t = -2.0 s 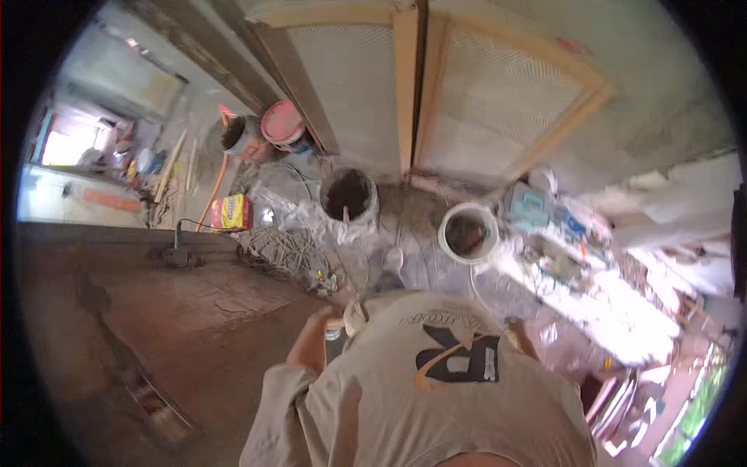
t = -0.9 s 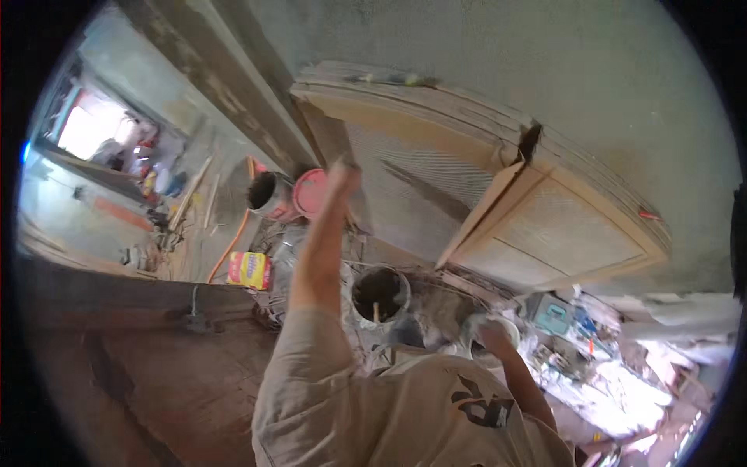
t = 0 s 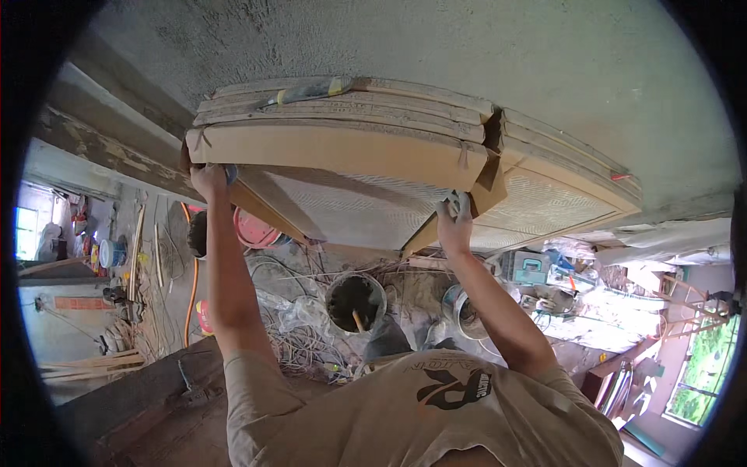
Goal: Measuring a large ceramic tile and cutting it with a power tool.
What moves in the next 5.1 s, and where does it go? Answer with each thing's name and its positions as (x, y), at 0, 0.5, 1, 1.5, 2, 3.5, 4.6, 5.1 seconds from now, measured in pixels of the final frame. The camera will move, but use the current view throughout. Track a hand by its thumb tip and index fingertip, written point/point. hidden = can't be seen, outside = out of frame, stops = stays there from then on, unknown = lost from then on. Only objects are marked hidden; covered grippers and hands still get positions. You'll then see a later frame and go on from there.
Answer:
large dark marble-look tile: (350, 204) (348, 207) (353, 214) (339, 214) (329, 282) (348, 298) stops
clear plastic film: hidden hidden hidden hidden hidden (373, 283) (623, 260) (442, 159)
blue tape measure with yellow blade: (231, 174) (228, 177) (225, 181) (208, 200) hidden hidden (542, 303) (343, 166)
cardboard tile packaging: (338, 149) (342, 151) (344, 159) (330, 131) stops
left hand: (210, 147)/(204, 146) (212, 151)/(203, 153) (202, 159)/(197, 156) (192, 162)/(198, 166) (169, 261)/(177, 257) (403, 228)/(394, 228) (572, 294)/(565, 247) (410, 109)/(401, 97)
right hand: (439, 203)/(452, 188) (445, 207)/(459, 189) (449, 216)/(457, 205) (460, 225)/(460, 216) (430, 307)/(418, 293) (416, 266)/(419, 251) (659, 274)/(662, 262) (539, 280)/(543, 264)

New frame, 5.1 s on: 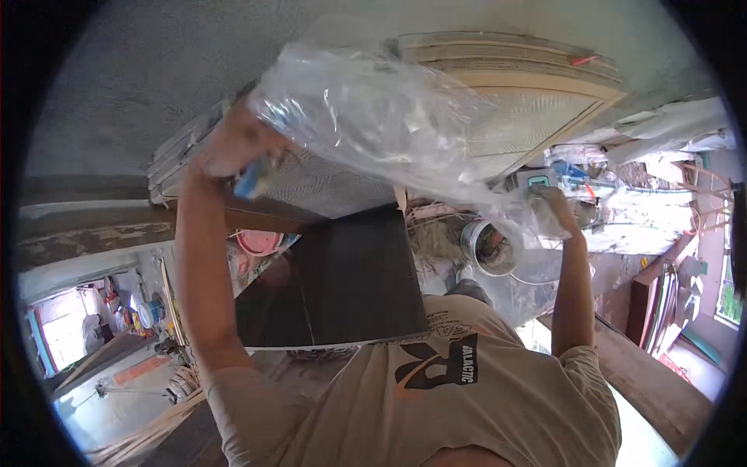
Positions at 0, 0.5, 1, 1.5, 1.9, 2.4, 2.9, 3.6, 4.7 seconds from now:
large dark marble-look tile: (344, 280) (344, 280) (335, 277) (331, 266) (328, 280) (559, 202) (637, 278) (653, 283) (474, 398)
clear plastic film: (379, 117) (442, 107) stops
blue tape measure with yellow blade: (251, 179) (170, 324) hidden hidden hidden (256, 315) (645, 287) (649, 239) outside
left hand: (278, 105)/(282, 92) (151, 323)/(156, 304) (209, 319)/(205, 304) (207, 296)/(208, 278) (198, 292)/(199, 275) outside/(253, 44) unknown
right hand: (536, 204)/(537, 186) (594, 177)/(602, 173) (430, 248)/(424, 240) (423, 210)/(422, 212) (480, 241)/(482, 242) (556, 280)/(554, 285) (561, 319)/(558, 321) (542, 320)/(539, 316) (513, 324)/(510, 318)

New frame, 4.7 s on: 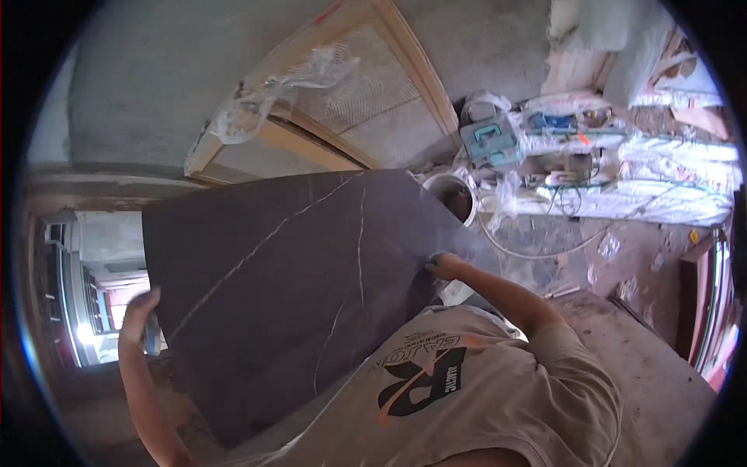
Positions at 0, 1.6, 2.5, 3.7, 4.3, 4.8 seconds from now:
large dark marble-look tile: (298, 286) (444, 224) (464, 204) stops
blue tape measure with yellow blade: (152, 335) (344, 270) (382, 274) (410, 323) (421, 285) (485, 260)
red marking pencil: (327, 13) hidden hidden (322, 21) (434, 125) (501, 217)
left hand: (154, 291)/(161, 292) (341, 246)/(337, 256) (392, 255)/(386, 264) (404, 300)/(404, 314) (418, 256)/(414, 259) (488, 241)/(482, 227)
right hand: (425, 267)/(433, 266) (610, 160)/(606, 163) (575, 191)/(585, 189) (343, 7)/(338, 3) (405, 98)/(406, 89) (498, 226)/(508, 228)

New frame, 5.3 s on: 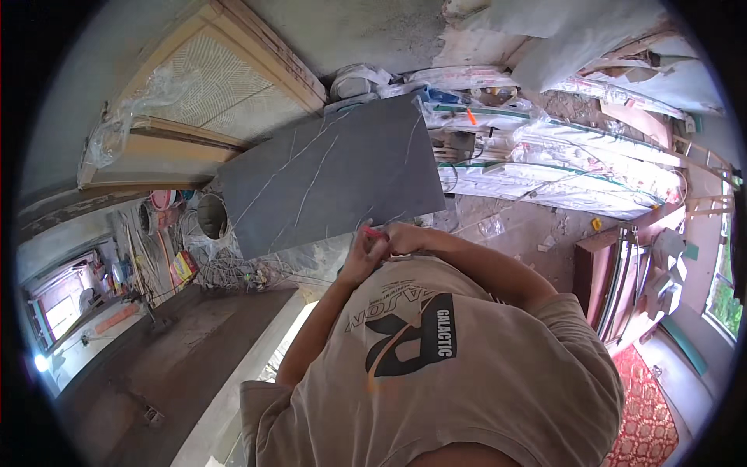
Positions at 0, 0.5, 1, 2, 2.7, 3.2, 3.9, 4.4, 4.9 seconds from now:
blue tape measure with yellow blade: (355, 254) (397, 245) (411, 248) (476, 248) (460, 223) stops
red marking pencil: (376, 233) (436, 175) (435, 141) hidden (431, 151) (437, 151) (435, 136) stops
left hand: (380, 240)/(371, 224) (408, 225)/(408, 227) (409, 224)/(419, 227) (477, 241)/(477, 245) (454, 213)/(456, 215) stops
right hand: (378, 256)/(379, 253) (432, 186)/(436, 191) (438, 148)/(438, 157) (532, 154)/(538, 149) (431, 162)/(439, 163) (437, 161)/(440, 161) (434, 144)/(440, 147) stops

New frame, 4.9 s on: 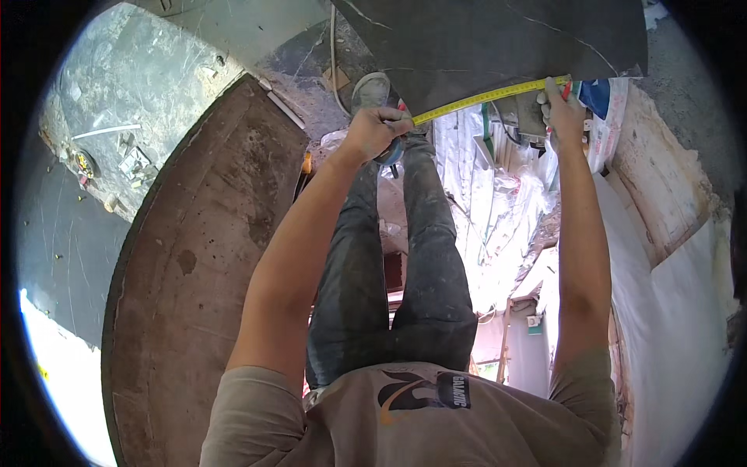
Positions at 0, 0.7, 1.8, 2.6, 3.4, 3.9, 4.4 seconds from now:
blue tape measure with yellow blade: (390, 152) (389, 150) (388, 150) (385, 147) (310, 230) (282, 277) (226, 239)
red marking pencil: (567, 89) (582, 95) (577, 86) (574, 85) (550, 176) (528, 232) hidden
left hand: (410, 126)/(411, 125) (408, 125)/(407, 126) (407, 126)/(406, 123) (401, 122)/(401, 122) (325, 213)/(321, 210) (292, 267)/(291, 255) (227, 227)/(221, 210)
right hand: (549, 83)/(544, 94) (581, 99)/(582, 93) (581, 90)/(582, 86) (576, 88)/(578, 86) (501, 223)/(500, 221) (518, 247)/(519, 245) (580, 234)/(571, 238)

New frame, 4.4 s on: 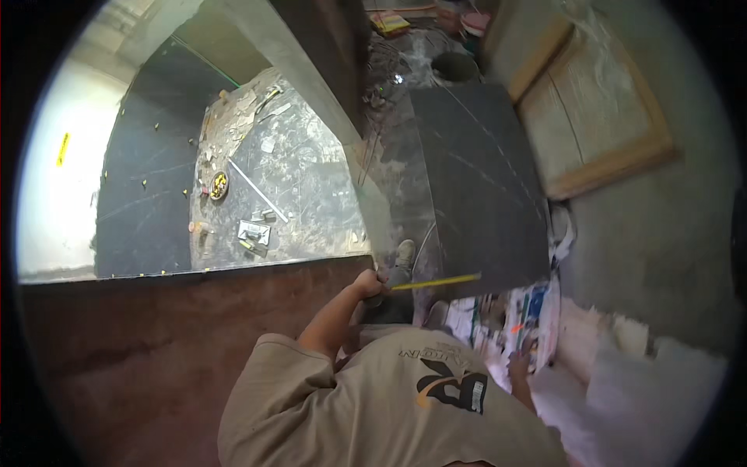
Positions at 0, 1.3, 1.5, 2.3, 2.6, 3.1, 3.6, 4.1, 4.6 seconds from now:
blue tape measure with yellow blade: (376, 297) (304, 246) (294, 247) (226, 166) (216, 149) (174, 150) (177, 120) (173, 102) (190, 79)
red marking pencil: hidden (470, 157) (426, 122) (248, 117) (239, 102) (251, 66) (245, 62) (241, 58) (245, 47)
left hand: (386, 291)/(382, 287) (309, 229)/(307, 232) (295, 232)/(294, 235) (228, 153)/(230, 155) (218, 137)/(220, 140) (180, 141)/(181, 144) (183, 112)/(184, 114) (180, 96)/(180, 98) (196, 74)/(197, 75)
right hand: (511, 352)/(508, 360) (470, 162)/(474, 167) (423, 128)/(432, 131) (243, 122)/(252, 125) (235, 108)/(237, 111) (247, 72)/(246, 74) (241, 68)/(239, 71) (237, 64)/(235, 65) (243, 50)/(240, 53)

